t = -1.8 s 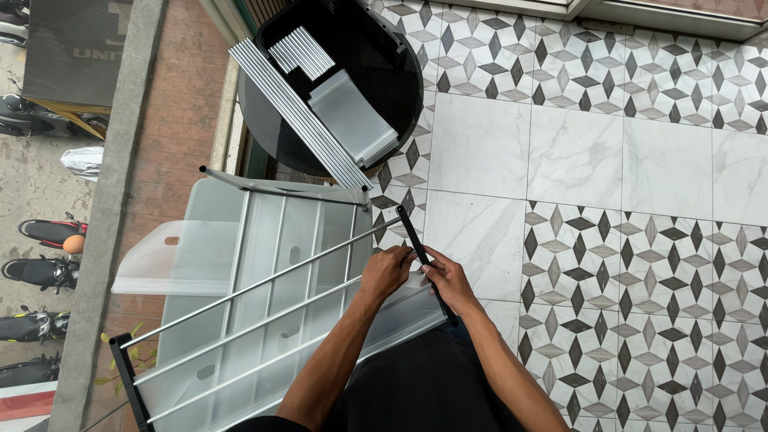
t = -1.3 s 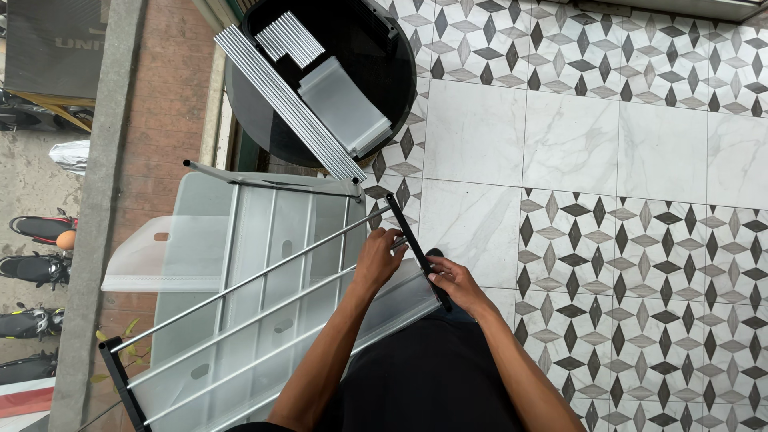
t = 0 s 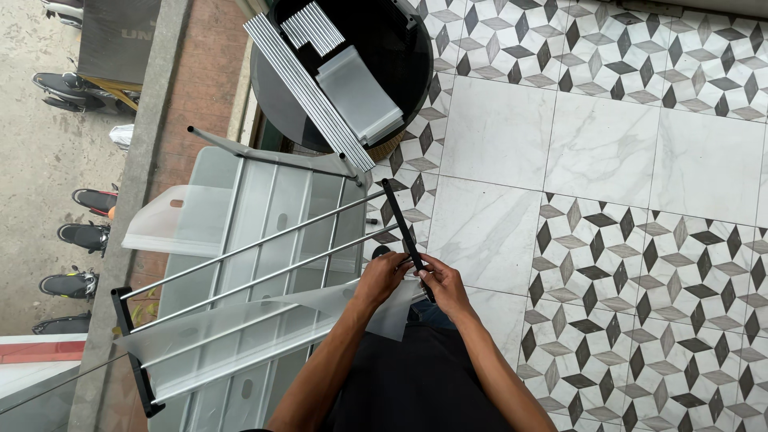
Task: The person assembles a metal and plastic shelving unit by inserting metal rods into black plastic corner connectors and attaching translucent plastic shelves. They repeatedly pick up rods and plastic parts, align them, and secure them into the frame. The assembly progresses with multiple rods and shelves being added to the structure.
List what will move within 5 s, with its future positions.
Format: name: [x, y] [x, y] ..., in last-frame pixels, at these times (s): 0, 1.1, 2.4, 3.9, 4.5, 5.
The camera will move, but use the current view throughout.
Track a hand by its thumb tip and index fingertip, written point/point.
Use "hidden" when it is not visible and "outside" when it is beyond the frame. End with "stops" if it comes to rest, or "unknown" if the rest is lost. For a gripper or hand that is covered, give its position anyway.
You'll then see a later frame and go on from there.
black plastic connector bar: [409, 242] [408, 238] [398, 232] [398, 216] stops
left hand: [411, 265]/[409, 257] [409, 261]/[408, 254] [395, 315]/[395, 299] [421, 269]/[417, 262] [421, 268]/[418, 262] [419, 267]/[411, 267]
right hand: [420, 273]/[418, 255] [421, 265]/[414, 261] [427, 274]/[420, 258] [429, 260]/[422, 249] stops

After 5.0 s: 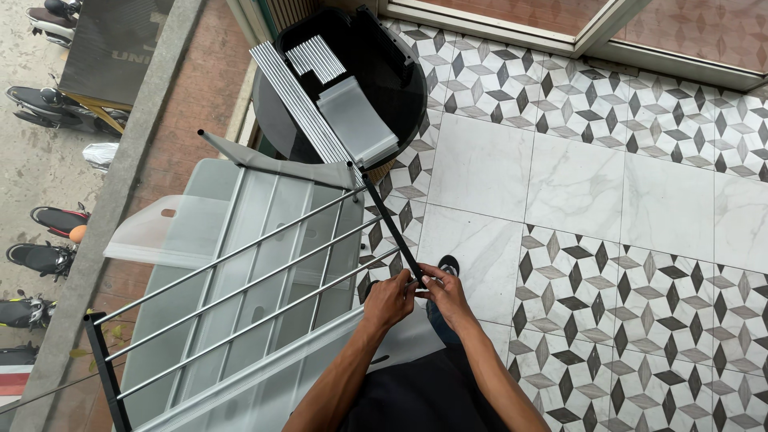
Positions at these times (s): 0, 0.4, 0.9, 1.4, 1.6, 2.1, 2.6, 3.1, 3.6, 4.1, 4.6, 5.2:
black plastic connector bar: [394, 232] [394, 234] [396, 235] [394, 233] [393, 236] [393, 236] [392, 235] [394, 235] [401, 249] stops
left hand: [414, 284]/[405, 284] [415, 288]/[410, 280] [415, 285]/[407, 286] [417, 285]/[405, 286] [418, 285]/[406, 287] [420, 287]/[411, 290] [422, 288]/[411, 285] [420, 282]/[410, 285] [405, 268]/[399, 264] [403, 266]/[398, 263] [403, 265]/[395, 265] [385, 241]/[380, 227]
right hand: [423, 277]/[416, 266] [422, 278]/[416, 268] [423, 277]/[415, 269] [424, 276]/[417, 269] [425, 276]/[418, 270] [423, 278]/[417, 270] [423, 279]/[416, 272] [427, 280]/[417, 273] [413, 268]/[405, 270] stops

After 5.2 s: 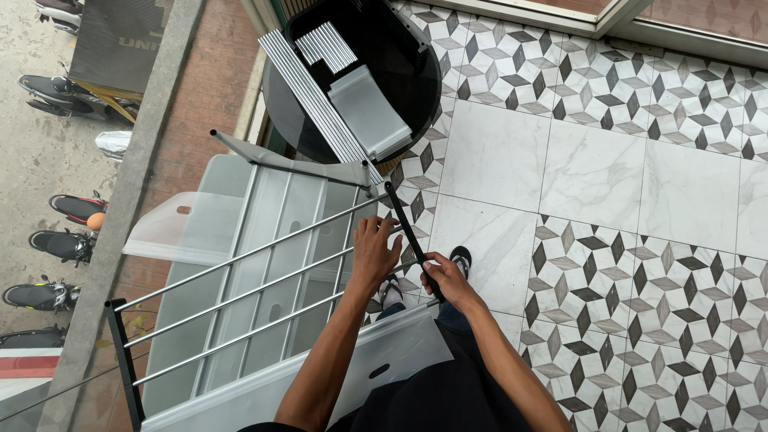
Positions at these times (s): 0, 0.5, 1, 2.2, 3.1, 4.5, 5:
left hand: [397, 239]/[393, 225] [402, 235]/[399, 230] [400, 233]/[393, 233] [400, 240]/[404, 232] [385, 229]/[390, 217] [393, 210]/[389, 206] [392, 210]/[390, 211]
right hand: [423, 262]/[417, 264] [409, 236]/[406, 233] [409, 234]/[405, 238] [408, 243]/[412, 215] [407, 241]/[407, 215] [408, 243]/[409, 219] [407, 246]/[409, 223]

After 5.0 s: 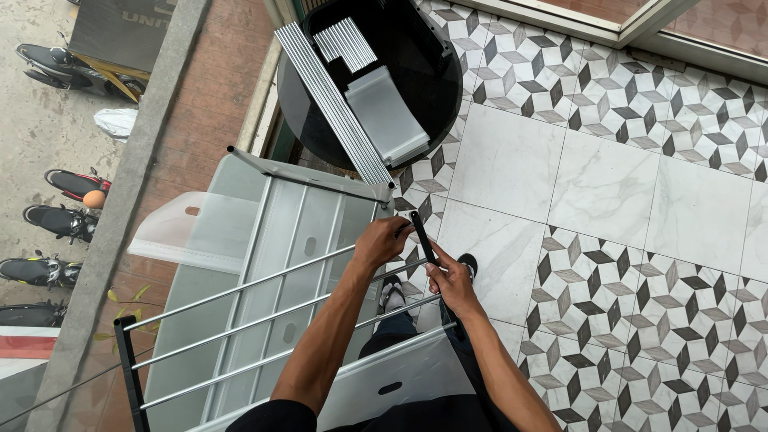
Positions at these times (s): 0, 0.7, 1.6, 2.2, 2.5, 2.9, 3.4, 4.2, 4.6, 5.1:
left hand: [412, 228]/[409, 228] [412, 228]/[410, 226] [413, 227]/[408, 228] [414, 232]/[406, 219] [424, 263]/[419, 253] [423, 262]/[416, 261] [423, 262]/[414, 263] [439, 294]/[434, 282] [433, 288]/[431, 282] [432, 286]/[425, 286]
right hand: [425, 266]/[427, 241] [426, 265]/[428, 242] [427, 264]/[428, 240] [426, 263]/[428, 239] [434, 269]/[426, 236] [433, 270]/[427, 238] [432, 269]/[427, 240] [434, 259]/[428, 239] [442, 279]/[429, 272] [441, 278]/[429, 274]

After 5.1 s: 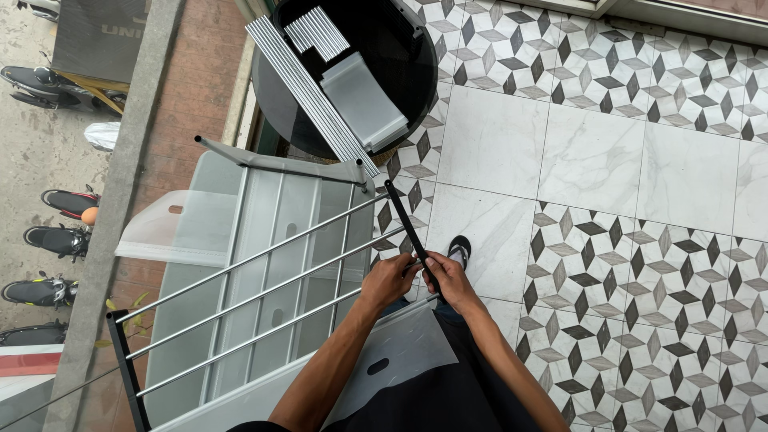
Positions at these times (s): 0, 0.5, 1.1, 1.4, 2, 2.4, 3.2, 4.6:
metal rod shelf frame with translucent flap: [276, 304] [274, 304] [274, 309] [276, 306] [274, 308] [274, 307] [269, 301] [257, 296]
left hand: [418, 267]/[411, 268] [421, 268]/[409, 264] [427, 270]/[409, 267] [425, 264]/[413, 262] [405, 238]/[399, 231] [403, 238]/[399, 235] [406, 238]/[395, 235] [398, 211]/[380, 213]
right hand: [427, 259]/[416, 257] [426, 257]/[416, 251] [426, 258]/[417, 252] [429, 258]/[417, 252] [424, 258]/[415, 262] [411, 240]/[400, 242] [410, 240]/[401, 240] [416, 212]/[407, 215]

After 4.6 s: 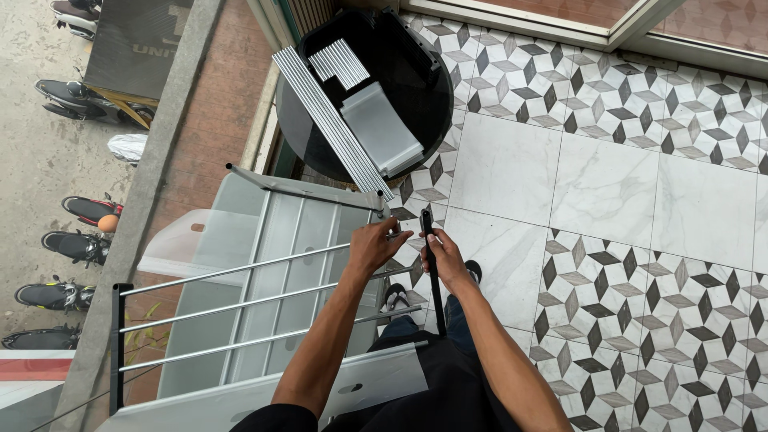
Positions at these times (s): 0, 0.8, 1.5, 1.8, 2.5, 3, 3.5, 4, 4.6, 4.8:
black plastic connector bar: [433, 271] [506, 266] [572, 234] [549, 190] [490, 114] [446, 69] [422, 66] stops
left hand: [412, 234]/[394, 235] [420, 247]/[413, 247] [496, 232]/[492, 224] [565, 208]/[550, 199] [497, 132]/[488, 128] [467, 101]/[461, 103] [450, 87]/[447, 93] stops
right hand: [429, 236]/[420, 238] [513, 228]/[494, 224] [570, 194]/[551, 192] [547, 150]/[531, 147] [497, 114]/[487, 113] [451, 65]/[445, 65] [430, 62]/[425, 63] stops

